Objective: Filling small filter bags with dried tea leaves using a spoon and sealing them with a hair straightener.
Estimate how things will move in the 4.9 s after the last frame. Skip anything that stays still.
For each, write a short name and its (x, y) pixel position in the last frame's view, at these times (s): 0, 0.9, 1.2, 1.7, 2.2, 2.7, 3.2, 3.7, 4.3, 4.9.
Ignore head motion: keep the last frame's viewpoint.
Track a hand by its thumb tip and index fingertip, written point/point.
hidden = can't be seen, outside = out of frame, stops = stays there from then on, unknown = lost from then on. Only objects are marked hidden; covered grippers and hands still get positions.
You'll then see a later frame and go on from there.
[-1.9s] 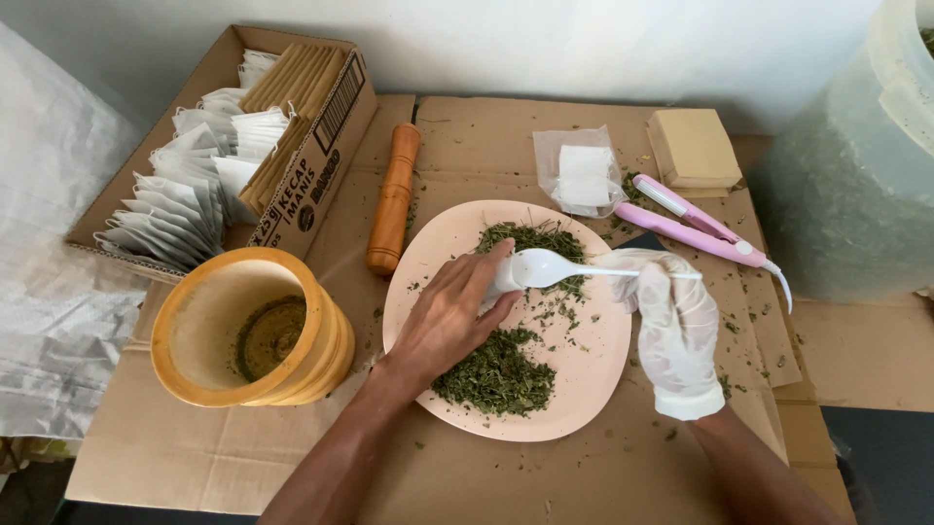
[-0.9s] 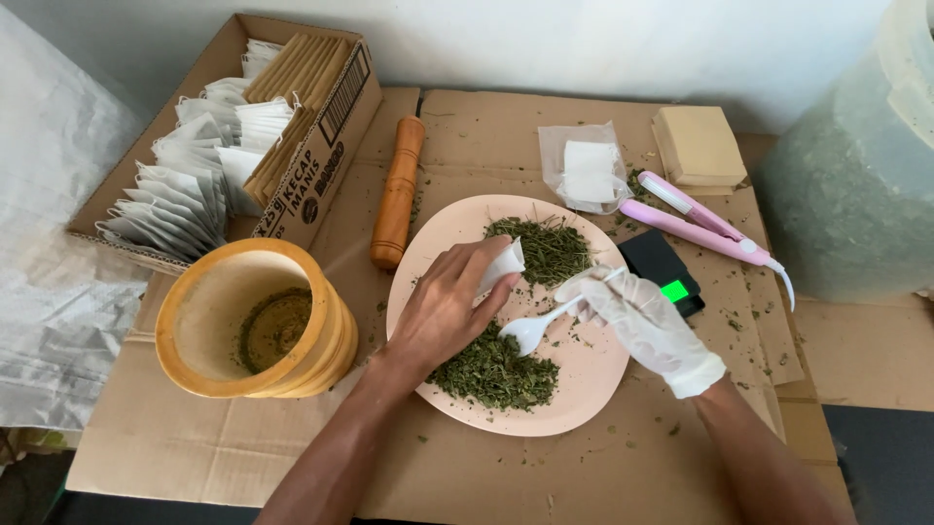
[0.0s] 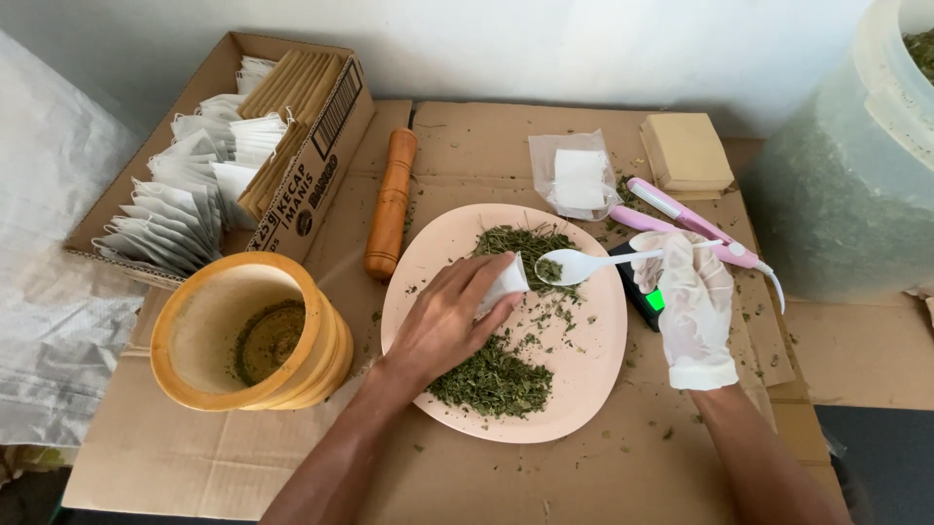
white plastic spoon: (604, 261) (586, 285) (585, 299) (574, 306) (613, 281) (570, 325) (562, 314) (616, 270) (587, 294) (583, 298)
small white filter bag: (505, 280) (520, 294) (524, 299) (522, 297) (510, 283) (511, 281) (511, 282) (516, 284) (517, 296) (511, 291)
left hand: (512, 298)/(514, 258) (526, 319)/(531, 273) (530, 321)/(536, 279) (529, 316)/(531, 274) (518, 306)/(519, 262) (517, 305)/(522, 264) (520, 305)/(522, 259) (527, 310)/(525, 264) (526, 320)/(528, 273) (522, 311)/(525, 262)
right hand: (674, 241)/(640, 243) (607, 280)/(593, 280) (613, 295)/(594, 291) (591, 309)/(582, 298) (661, 244)/(630, 254) (583, 278)/(572, 298) (588, 276)/(572, 290) (675, 244)/(637, 247) (618, 289)/(598, 292) (603, 309)/(592, 302)

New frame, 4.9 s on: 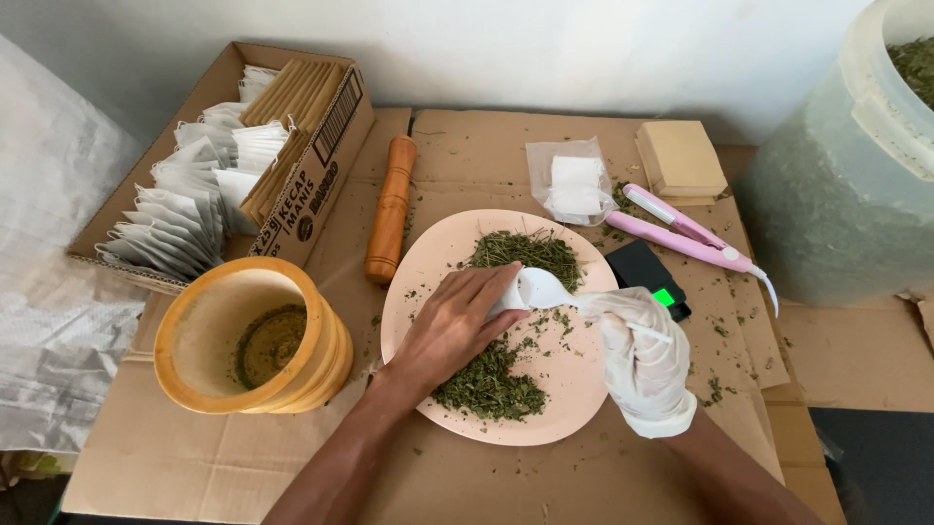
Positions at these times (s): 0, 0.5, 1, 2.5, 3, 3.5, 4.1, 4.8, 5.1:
white plastic spoon: (578, 302) (606, 294) (546, 317) (555, 319) (609, 272) (583, 297) (571, 294) (589, 294) (599, 291)
left hand: (519, 315)/(521, 267) (506, 302)/(503, 257) (505, 305)/(508, 260) (511, 307)/(504, 260) (515, 310)/(512, 263) (531, 331)/(533, 280) (523, 331)/(523, 271) (524, 320)/(523, 262) (528, 333)/(512, 264)
right hand: (598, 313)/(588, 306) (651, 267)/(622, 275) (565, 303)/(545, 307) (585, 287)/(563, 295) (656, 260)/(623, 255) (608, 294)/(590, 286) (607, 291)/(586, 291) (612, 320)/(595, 303) (643, 306)/(620, 296)

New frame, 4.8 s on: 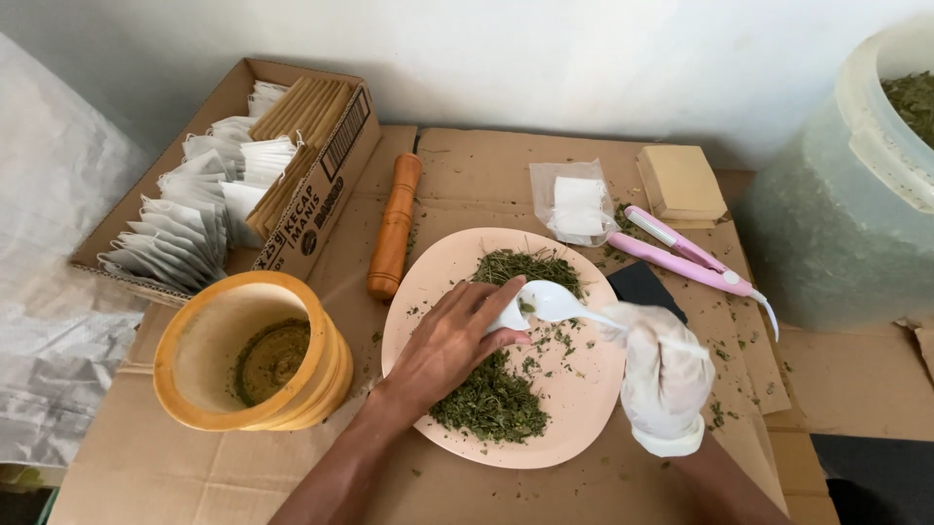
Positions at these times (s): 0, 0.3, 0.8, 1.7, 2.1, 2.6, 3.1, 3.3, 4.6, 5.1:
white plastic spoon: (591, 315) (601, 312) (570, 313) (536, 346) (575, 311) (612, 288) (561, 316) (571, 326) (523, 349) (528, 348)
small white filter bag: (508, 315) (509, 316) (493, 302) (496, 304) (493, 299) (497, 303) (507, 322) (506, 318) (484, 294) (485, 293)
left hand: (525, 339)/(525, 281) (529, 353)/(514, 283) (513, 334)/(498, 273) (508, 328)/(500, 283) (509, 324)/(498, 275) (511, 328)/(500, 277) (515, 346)/(510, 294) (521, 350)/(509, 292) (504, 315)/(483, 272) (504, 316)/(484, 273)
right hand: (614, 341)/(597, 324) (645, 327)/(622, 317) (598, 301)/(578, 298) (573, 324)/(549, 328) (622, 291)/(598, 298) (662, 279)/(630, 274) (600, 311)/(573, 305) (605, 336)/(577, 314) (563, 332)/(535, 329) (555, 334)/(533, 333)

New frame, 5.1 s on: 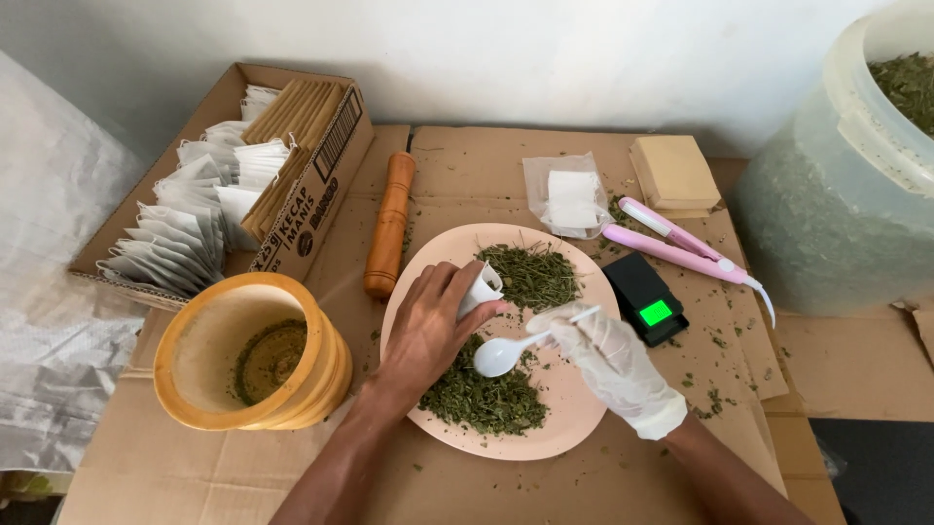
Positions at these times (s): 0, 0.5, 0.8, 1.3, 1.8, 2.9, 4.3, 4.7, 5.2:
white plastic spoon: (527, 341) (543, 341) (543, 337) (577, 315) (560, 313) (558, 316) (566, 306) (601, 289) (568, 315)
small white filter bag: (483, 287) (488, 295) (491, 294) (492, 297) (503, 315) (488, 293) (492, 294) (495, 299) (497, 307)
left hand: (502, 309)/(481, 268) (506, 318)/(491, 271) (507, 320)/(490, 269) (509, 323)/(496, 271) (518, 339)/(515, 288) (508, 318)/(489, 272) (510, 322)/(497, 274) (511, 326)/(501, 278) (517, 336)/(503, 281)
right hand: (553, 326)/(531, 326) (567, 304)/(556, 320) (571, 307)/(555, 316) (609, 289)/(579, 297) (604, 314)/(574, 300) (584, 297)/(560, 301) (600, 293)/(579, 296) (656, 274)/(627, 268) (599, 329)/(585, 310)

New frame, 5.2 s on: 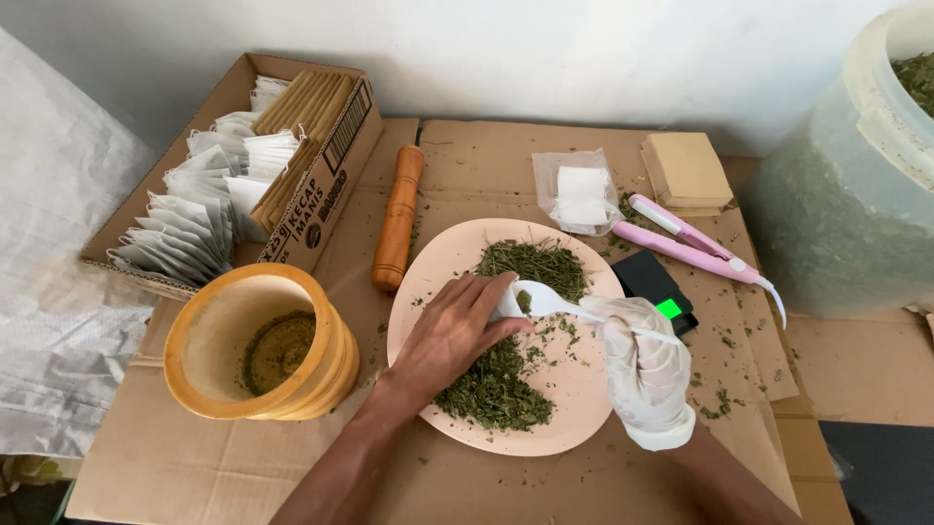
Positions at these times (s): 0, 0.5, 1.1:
white plastic spoon: (578, 311) (573, 309) (598, 314)
left hand: (526, 331)/(513, 276) (522, 324)/(516, 275) (507, 308)/(506, 264)
right hand: (610, 325)/(595, 306) (602, 314)/(585, 312) (639, 289)/(620, 301)

